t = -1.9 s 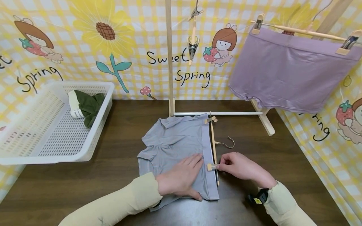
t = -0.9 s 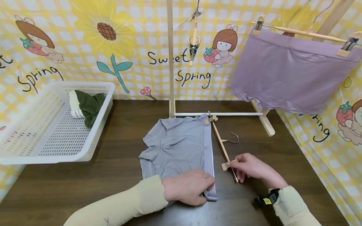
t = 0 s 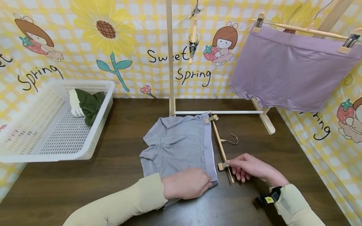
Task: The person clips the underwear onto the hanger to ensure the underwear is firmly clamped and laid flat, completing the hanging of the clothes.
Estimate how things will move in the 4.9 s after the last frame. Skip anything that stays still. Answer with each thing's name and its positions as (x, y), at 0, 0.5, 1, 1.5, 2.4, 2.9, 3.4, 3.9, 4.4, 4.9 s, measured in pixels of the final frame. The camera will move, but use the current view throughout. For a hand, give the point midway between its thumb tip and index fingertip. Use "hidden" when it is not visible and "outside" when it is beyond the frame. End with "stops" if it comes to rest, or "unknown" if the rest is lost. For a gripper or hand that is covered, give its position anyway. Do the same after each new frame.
gray underwear: (179, 153) (179, 153) (179, 152) (180, 151) (181, 151) (182, 150) (183, 150) (182, 152) (183, 153) (189, 150)
wooden clip hanger: (219, 143) (219, 143) (220, 142) (219, 142) (216, 139) (216, 138) (215, 137) (211, 134) (213, 135) (214, 127)
left hand: (202, 185) (202, 188) (200, 179) (200, 168) (201, 166) (198, 166) (200, 165) (202, 168) (200, 163) (199, 162)
right hand: (225, 167) (225, 167) (227, 166) (224, 164) (217, 160) (213, 148) (207, 136) (204, 128) (205, 132) (205, 125)

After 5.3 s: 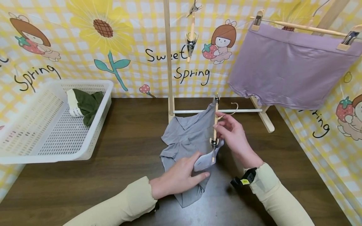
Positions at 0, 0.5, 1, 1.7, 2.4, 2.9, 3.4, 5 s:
gray underwear: (191, 148) (208, 141) (219, 129) (238, 103) (252, 71) (254, 64) (239, 69) (243, 56)
wooden clip hanger: (216, 122) (226, 110) (236, 96) (249, 73) (267, 32) (264, 19) (253, 34) (251, 22)
left hand: (201, 165) (190, 141) (170, 102) (165, 67) stops
right hand: (208, 119) (219, 108) (229, 96) (242, 73) (259, 33) (257, 19) (244, 34) outside

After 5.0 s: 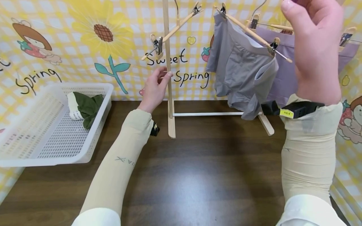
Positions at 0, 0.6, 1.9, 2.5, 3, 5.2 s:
left hand: (165, 71) (165, 72) (132, 78) (93, 76) (58, 67) (82, 95)
right hand: outside (245, 61) (165, 118) (131, 129) (99, 138) (104, 144)

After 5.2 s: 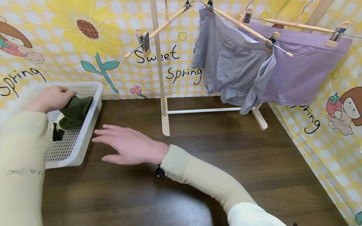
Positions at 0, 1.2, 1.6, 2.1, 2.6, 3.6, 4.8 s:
green underwear with white waistband: (75, 111) (153, 139) (152, 141) (165, 138) (184, 139) (177, 161) (179, 165)
left hand: (68, 96) (137, 106) (142, 114) (137, 118) (142, 139) (151, 128) (165, 170)
right hand: (94, 148) (152, 111) (160, 126) (196, 122) (216, 115) (190, 125) (184, 145)

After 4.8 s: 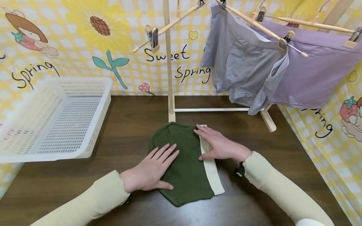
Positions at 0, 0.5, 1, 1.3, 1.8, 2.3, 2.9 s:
left hand: (171, 168) (169, 165) (179, 136) (179, 125) (166, 69) (168, 70) (169, 70)
right hand: (191, 144) (194, 141) (202, 167) (204, 157) (203, 96) (201, 24) outside

